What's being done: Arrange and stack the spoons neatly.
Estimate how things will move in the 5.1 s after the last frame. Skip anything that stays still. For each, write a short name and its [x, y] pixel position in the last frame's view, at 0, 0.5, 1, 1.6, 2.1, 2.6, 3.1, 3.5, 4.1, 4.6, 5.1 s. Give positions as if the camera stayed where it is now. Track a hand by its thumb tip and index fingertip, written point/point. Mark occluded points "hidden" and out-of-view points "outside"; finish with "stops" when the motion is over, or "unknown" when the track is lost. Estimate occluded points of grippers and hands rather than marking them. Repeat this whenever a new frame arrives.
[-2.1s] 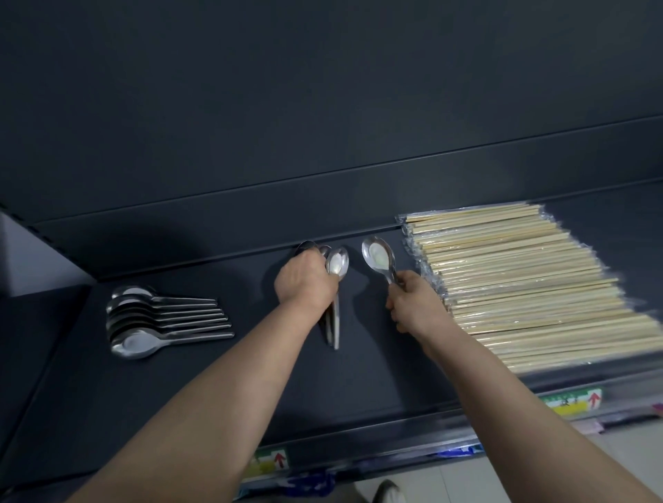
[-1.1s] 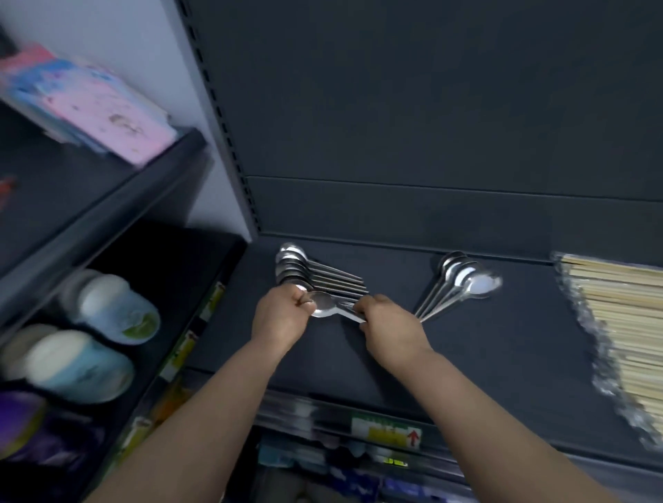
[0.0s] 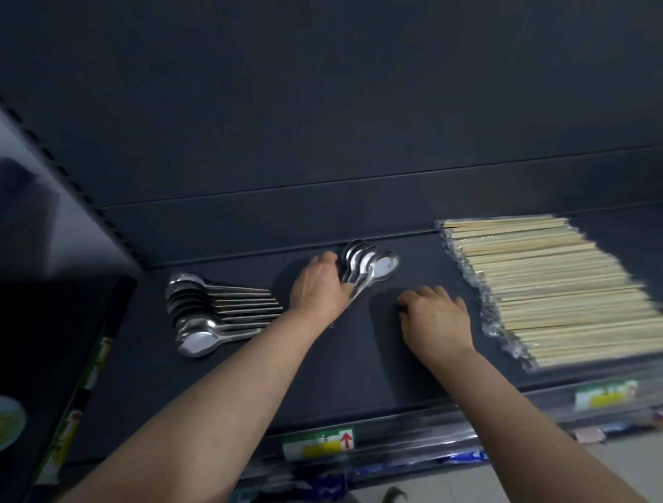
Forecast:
large stack of metal spoons: [215, 310] [215, 310] [215, 310] [215, 310] [215, 310] [205, 303] [240, 297] [279, 293] [277, 302] [277, 310] [296, 327]
small bunch of metal spoons: [362, 274] [378, 291] [379, 293] [298, 295] [236, 333] hidden hidden hidden hidden hidden hidden
left hand: [349, 280]/[335, 258] [384, 274]/[363, 268] [371, 259]/[370, 274] [286, 293]/[278, 288] [196, 336]/[181, 333] [205, 341]/[160, 268] [242, 331]/[207, 258] [293, 327]/[243, 257] [268, 323]/[248, 272] [264, 318]/[253, 298] [283, 338]/[277, 293]
right hand: [408, 303]/[398, 293] [407, 294]/[407, 279] [403, 288]/[406, 275] [311, 298]/[314, 313] [233, 336]/[248, 331] [224, 324]/[222, 265] [254, 319]/[262, 269] [287, 323]/[296, 273] [282, 322]/[295, 271] [290, 315]/[288, 289] [312, 334]/[306, 305]

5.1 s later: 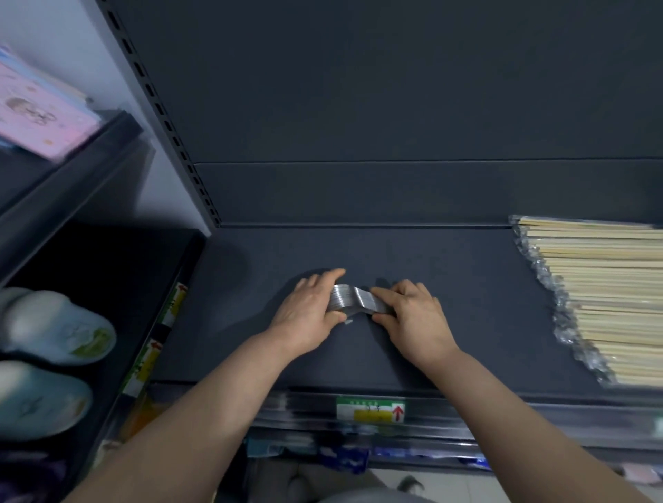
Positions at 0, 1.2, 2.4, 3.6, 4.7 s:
large stack of metal spoons: [355, 300] [368, 320] [368, 291] [367, 295] [369, 304]
left hand: [344, 307]/[342, 264] [360, 335]/[335, 277] [336, 261]/[326, 245] [365, 309]/[344, 256] [360, 332]/[332, 278]
right hand: [372, 308]/[369, 280] [374, 334]/[384, 290] [372, 312]/[380, 265] [358, 320]/[371, 275] [359, 344]/[366, 296]

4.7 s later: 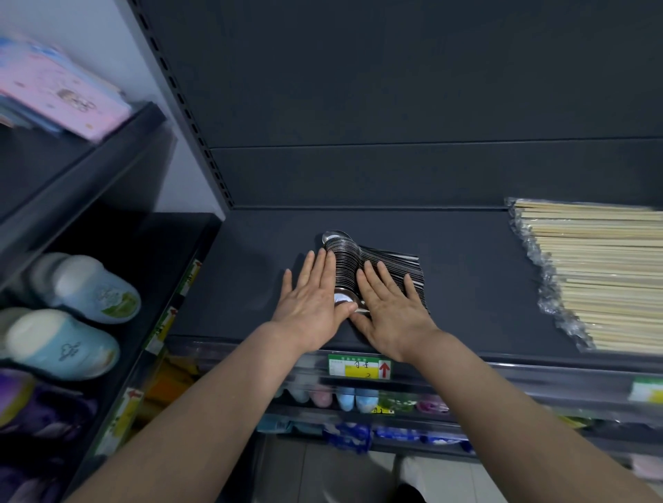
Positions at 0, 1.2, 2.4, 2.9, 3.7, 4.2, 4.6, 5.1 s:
large stack of metal spoons: [360, 272] [361, 280] [364, 276] [362, 278] [362, 283] stops
left hand: [352, 297]/[329, 250] [351, 318]/[322, 268] [368, 286]/[340, 243] [370, 297]/[337, 250] [347, 276]/[321, 241] [330, 231]/[318, 215] [336, 231]/[339, 229] [339, 232]/[343, 227]
right hand: [351, 308]/[360, 267] [356, 317]/[366, 280] [366, 290]/[380, 257] [366, 299]/[378, 263] [366, 301]/[379, 264] [369, 274]/[379, 244] [360, 267]/[368, 239] [362, 269]/[375, 240]

